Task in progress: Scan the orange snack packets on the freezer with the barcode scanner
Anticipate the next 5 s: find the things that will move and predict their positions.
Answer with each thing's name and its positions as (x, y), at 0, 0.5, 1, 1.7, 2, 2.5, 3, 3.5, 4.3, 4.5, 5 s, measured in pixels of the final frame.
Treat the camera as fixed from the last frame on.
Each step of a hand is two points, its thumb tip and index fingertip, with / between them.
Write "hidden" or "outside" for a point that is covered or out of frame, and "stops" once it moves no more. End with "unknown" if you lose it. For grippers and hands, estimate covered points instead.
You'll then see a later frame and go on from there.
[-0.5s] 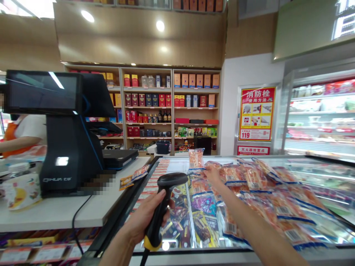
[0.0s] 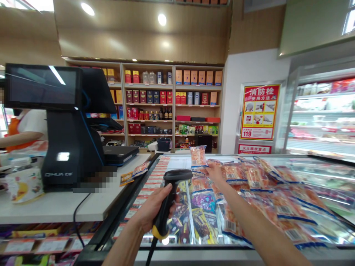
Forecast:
black and yellow barcode scanner: (168, 198) (176, 192) (168, 189) (178, 185) (180, 183) (189, 188) (195, 195) (207, 186) (243, 180) (237, 177) (242, 179)
orange snack packet with blue edge: (141, 168) (141, 168) (141, 168) (142, 166) (147, 164) (159, 178) (166, 172) (174, 166) (192, 171) (197, 172) (210, 176)
orange snack packet with blue edge: (198, 155) (202, 154) (213, 159) stops
left hand: (172, 185)/(179, 192) (178, 179)/(186, 185) (174, 177)/(180, 184) (152, 173)/(148, 166) (146, 169)/(148, 167) (153, 178)/(151, 178) (163, 176)/(162, 176) (171, 170)/(171, 170) unknown
right hand: (206, 168)/(206, 167) (210, 166)/(209, 164) (227, 159)/(229, 156) (177, 178)/(177, 182) (178, 176)/(178, 181) (188, 178)/(185, 185) (194, 181)/(190, 193) (206, 175)/(205, 183) (241, 171)/(239, 178) (237, 169)/(234, 176) (245, 171)/(235, 178)

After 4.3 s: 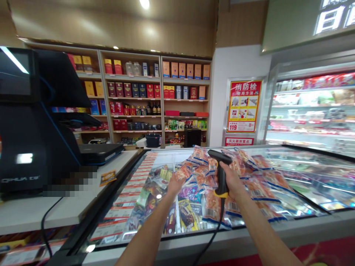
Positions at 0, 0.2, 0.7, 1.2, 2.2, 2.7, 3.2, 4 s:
black and yellow barcode scanner: (221, 171) (217, 169) (220, 170) (251, 176) (207, 180) (183, 188) (179, 186) (187, 172)
orange snack packet with blue edge: (176, 166) (181, 167) (193, 169) (193, 169) (180, 159) (159, 157) (153, 159) (145, 171)
right hand: (219, 163)/(218, 170) (217, 162)/(214, 168) (224, 163)/(214, 170) (253, 168)/(240, 174) (207, 170)/(202, 180) (182, 175)/(178, 186) (177, 174)/(174, 186) (186, 164)/(185, 171)

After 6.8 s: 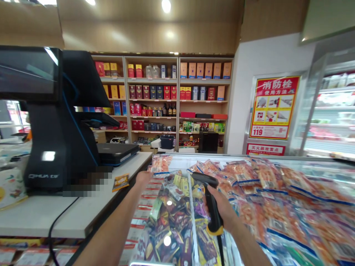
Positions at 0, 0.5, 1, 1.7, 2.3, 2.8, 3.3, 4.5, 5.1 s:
black and yellow barcode scanner: (211, 200) (220, 194) (247, 205) (201, 209) (193, 208) (210, 187) (235, 185) (237, 186) (212, 199)
orange snack packet with blue edge: (161, 175) (158, 173) (154, 171) stops
orange snack packet with blue edge: hidden hidden (214, 187) (169, 170) (164, 170) (155, 177) (146, 185) (139, 186) (139, 186)
right hand: (209, 186)/(206, 200) (219, 183)/(217, 192) (244, 191)/(241, 202) (199, 191)/(196, 203) (190, 190)/(187, 202) (207, 174)/(207, 185) (232, 173)/(231, 183) (235, 173)/(232, 185) (210, 181)/(207, 193)

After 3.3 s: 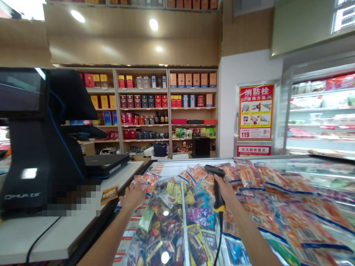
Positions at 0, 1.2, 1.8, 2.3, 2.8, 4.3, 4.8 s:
black and yellow barcode scanner: (217, 187) (220, 187) (195, 201) (194, 201) (195, 196) (217, 187) (205, 192)
orange snack packet with blue edge: (198, 173) (195, 172) hidden hidden (150, 186) (146, 195) (146, 195)
orange snack packet with blue edge: hidden hidden hidden hidden hidden (190, 176) (176, 170)
left hand: (142, 188)/(138, 183) (188, 176)/(186, 174) unknown
right hand: (214, 176)/(214, 185) (217, 175)/(216, 187) (193, 185)/(191, 196) (191, 185)/(188, 196) (194, 183)/(194, 192) (216, 175)/(214, 185) (204, 180)/(204, 189)

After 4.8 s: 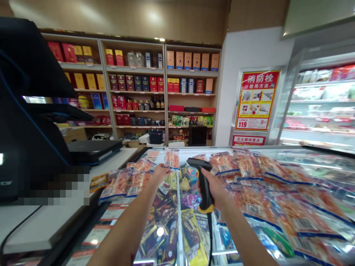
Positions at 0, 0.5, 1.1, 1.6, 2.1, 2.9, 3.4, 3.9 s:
black and yellow barcode scanner: (203, 183) (186, 194) (183, 189) (196, 195) (236, 200) (249, 222) (192, 244) (199, 214)
orange snack packet with blue edge: (116, 184) (116, 184) (113, 194) (102, 208) (96, 223) stops
orange snack packet with blue edge: (172, 158) (163, 155) (144, 169) (144, 169) (144, 169) (144, 169) hidden hidden
orange snack packet with blue edge: hidden hidden hidden hidden hidden (199, 184) (159, 171) (142, 182)
left hand: (171, 165)/(170, 164) (158, 160)/(158, 159) (110, 206)/(113, 204) (102, 221)/(96, 204) (155, 209)/(147, 190) (197, 192)/(197, 189) (156, 176)/(159, 175) (138, 185)/(136, 181)
right hand: (203, 170)/(201, 179) (184, 175)/(181, 186) (182, 174)/(179, 183) (194, 180)/(191, 189) (233, 184)/(232, 195) (245, 203)/(241, 214) (187, 219)/(186, 234) (196, 195)/(195, 208)

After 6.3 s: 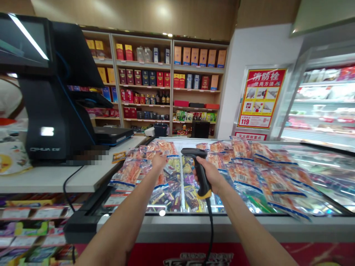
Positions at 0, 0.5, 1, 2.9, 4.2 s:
black and yellow barcode scanner: (199, 171) (206, 164) (208, 159) (195, 168) (235, 162)
right hand: (198, 158)/(195, 167) (204, 152)/(203, 161) (207, 149)/(206, 157) (193, 154)/(191, 162) (233, 152)/(231, 159)

